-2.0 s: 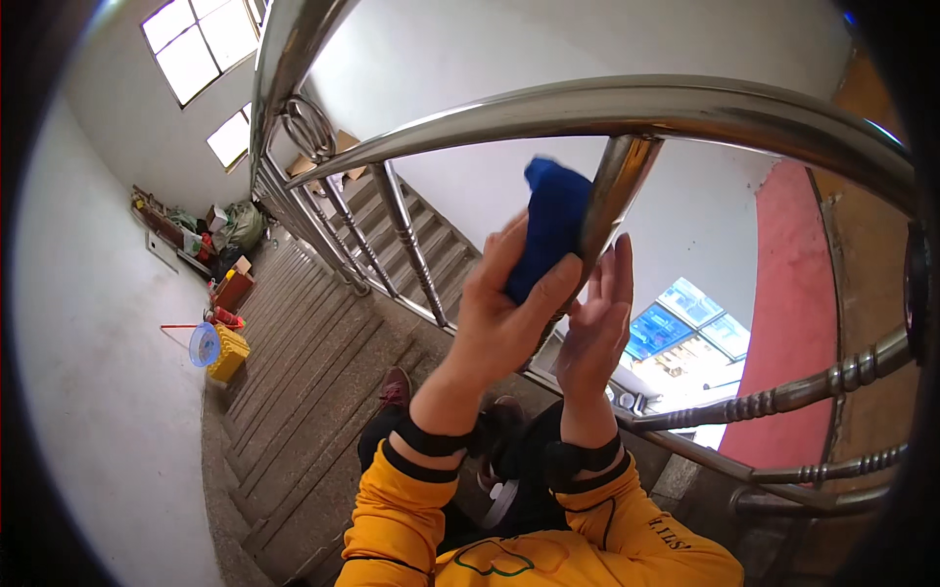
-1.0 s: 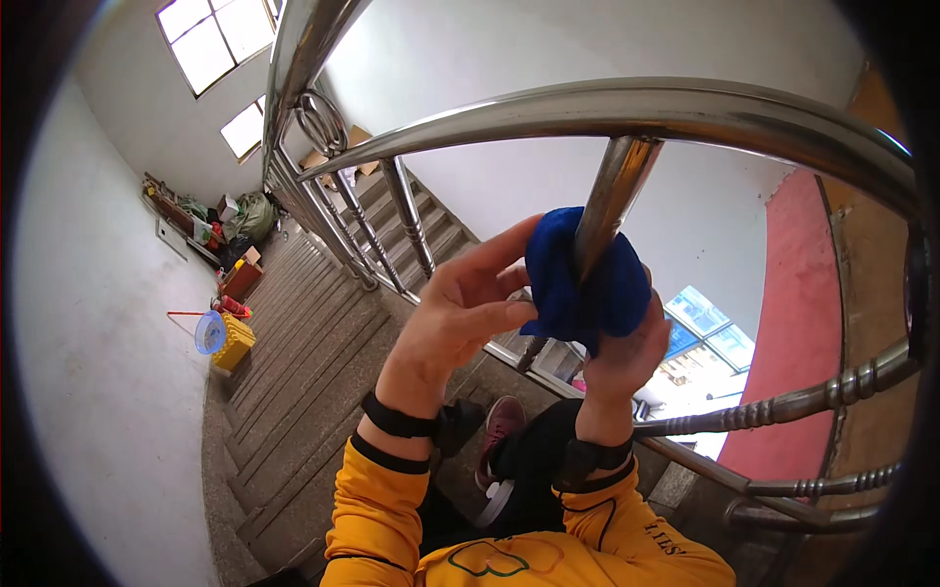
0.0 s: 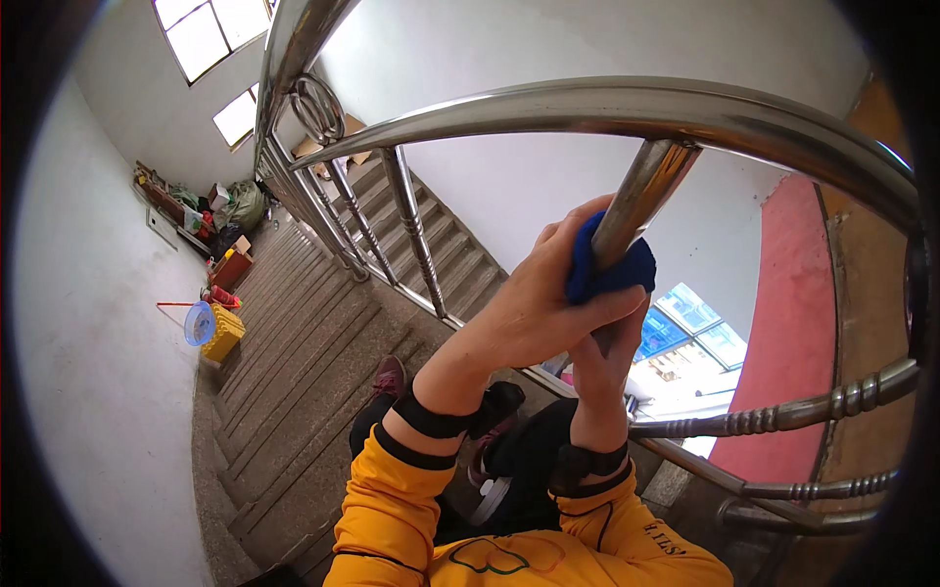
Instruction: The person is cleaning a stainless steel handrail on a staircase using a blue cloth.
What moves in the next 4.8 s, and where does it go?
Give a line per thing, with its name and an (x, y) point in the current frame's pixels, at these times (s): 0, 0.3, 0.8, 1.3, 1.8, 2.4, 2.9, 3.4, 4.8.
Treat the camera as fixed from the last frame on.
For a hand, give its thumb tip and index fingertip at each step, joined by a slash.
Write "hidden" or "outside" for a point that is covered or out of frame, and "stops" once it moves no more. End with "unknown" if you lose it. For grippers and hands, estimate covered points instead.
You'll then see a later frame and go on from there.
blue cloth: (608, 269) (604, 280) (596, 291) (592, 297) (578, 298) (570, 300) (581, 305) (569, 312) (565, 317)
left hand: (634, 302)/(612, 210) (628, 320)/(615, 225) (616, 329)/(596, 234) (611, 333)/(602, 265) (594, 334)/(594, 267) (578, 341)/(593, 262) (586, 329)/(568, 267) (572, 344)/(578, 286) (577, 346)/(574, 284)
right hand: (574, 317)/(622, 264) (544, 327)/(576, 267) (535, 330)/(560, 277) (530, 321)/(551, 288) (527, 331)/(550, 274) (521, 330)/(540, 293) (533, 314)/(543, 278) (523, 337)/(538, 297) (527, 335)/(543, 296)

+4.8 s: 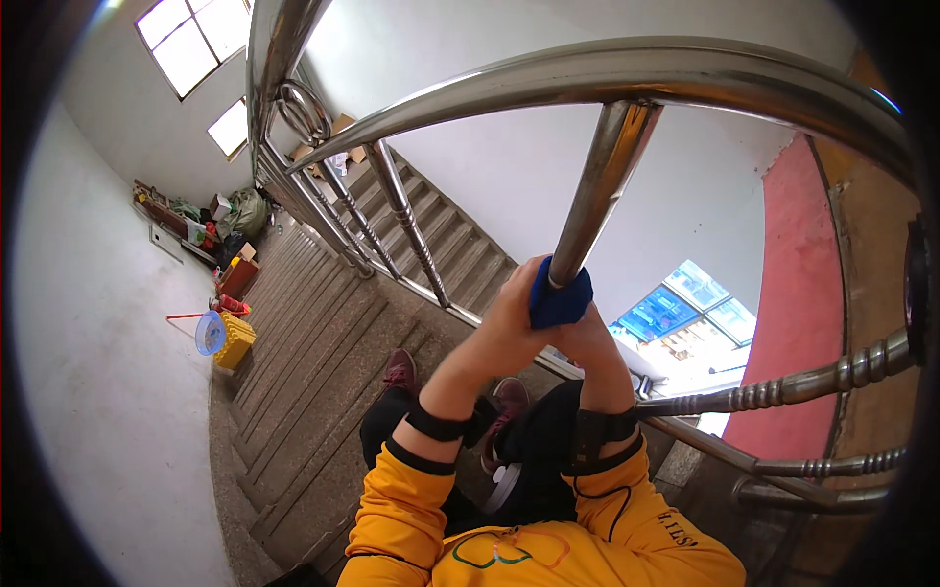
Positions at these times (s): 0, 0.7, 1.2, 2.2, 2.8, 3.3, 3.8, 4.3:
blue cloth: (560, 298) (558, 300) (551, 299) (555, 296) (557, 290) (561, 292) (524, 264) (419, 303)
left hand: (573, 327)/(566, 265) (570, 327)/(562, 268) (565, 329)/(567, 265) (570, 321)/(549, 256) (575, 319)/(544, 248) (529, 289)/(535, 257) (473, 260)/(487, 249) (348, 294)/(387, 260)
right hand: (523, 319)/(537, 278) (521, 322)/(533, 281) (518, 325)/(531, 285) (519, 320)/(538, 273) (535, 302)/(562, 261) (558, 311)/(555, 266) (579, 294)/(561, 265) (469, 345)/(467, 322)

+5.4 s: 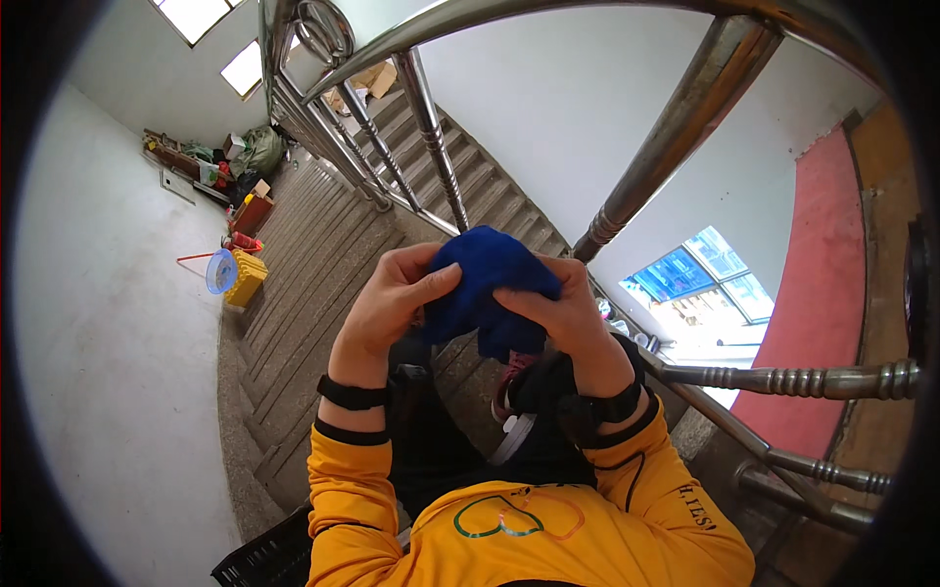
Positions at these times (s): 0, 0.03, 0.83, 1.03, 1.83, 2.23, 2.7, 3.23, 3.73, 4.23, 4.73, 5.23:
blue cloth: (488, 286) (486, 286) (444, 272) (434, 280) (479, 287) (480, 264) (394, 209) (420, 88) (432, 91) (438, 106) (444, 101) (440, 92)
left hand: (448, 268)/(465, 255) (447, 263)/(462, 250) (374, 251)/(381, 233) (378, 255)/(387, 242) (468, 306)/(462, 280) (478, 307)/(463, 266) (359, 174)/(378, 176) (436, 89)/(411, 82) (439, 62)/(403, 73) (437, 77)/(433, 64) (443, 72)/(414, 70) (432, 47)/(404, 57)
right hand: (500, 297)/(491, 272) (501, 297)/(492, 269) (502, 263)/(507, 245) (490, 279)/(493, 259) (502, 258)/(492, 256) (510, 257)/(495, 246) (495, 264)/(490, 254) (487, 282)/(479, 274) (511, 279)/(505, 272) (578, 222)/(584, 217) (583, 212)/(591, 223) (580, 211)/(590, 223)

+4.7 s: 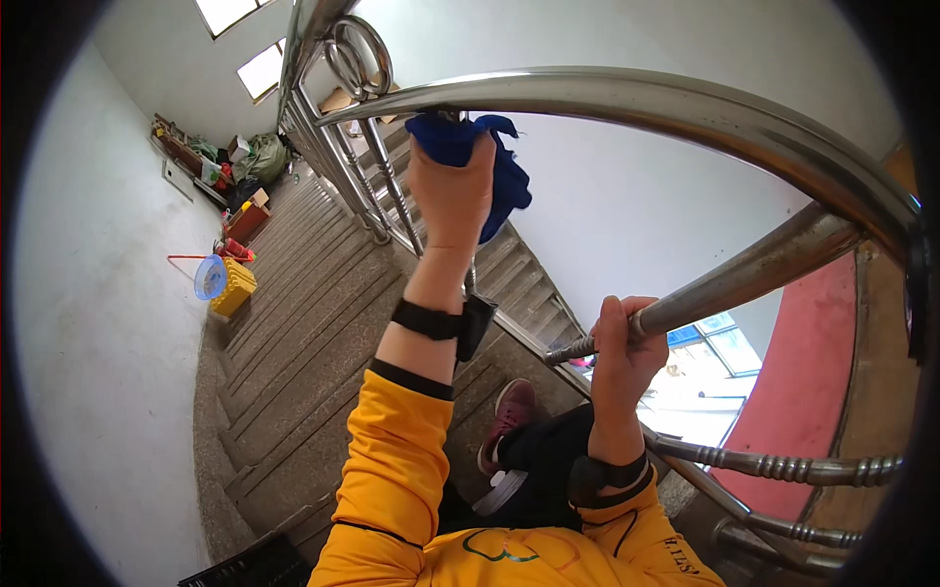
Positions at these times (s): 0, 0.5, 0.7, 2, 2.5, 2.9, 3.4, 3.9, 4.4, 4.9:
blue cloth: (479, 164) (479, 156) (476, 160) (479, 217) (477, 230) (474, 248) (481, 282) (479, 299) (476, 320) (538, 340)
left hand: (483, 132)/(451, 123) (479, 106)/(444, 109) (475, 112)/(449, 114) (480, 194)/(465, 188) (485, 211)/(479, 200) (478, 232)/(462, 224) (487, 266)/(470, 261) (481, 288)/(462, 276) (476, 315)/(468, 299) (524, 342)/(532, 320)

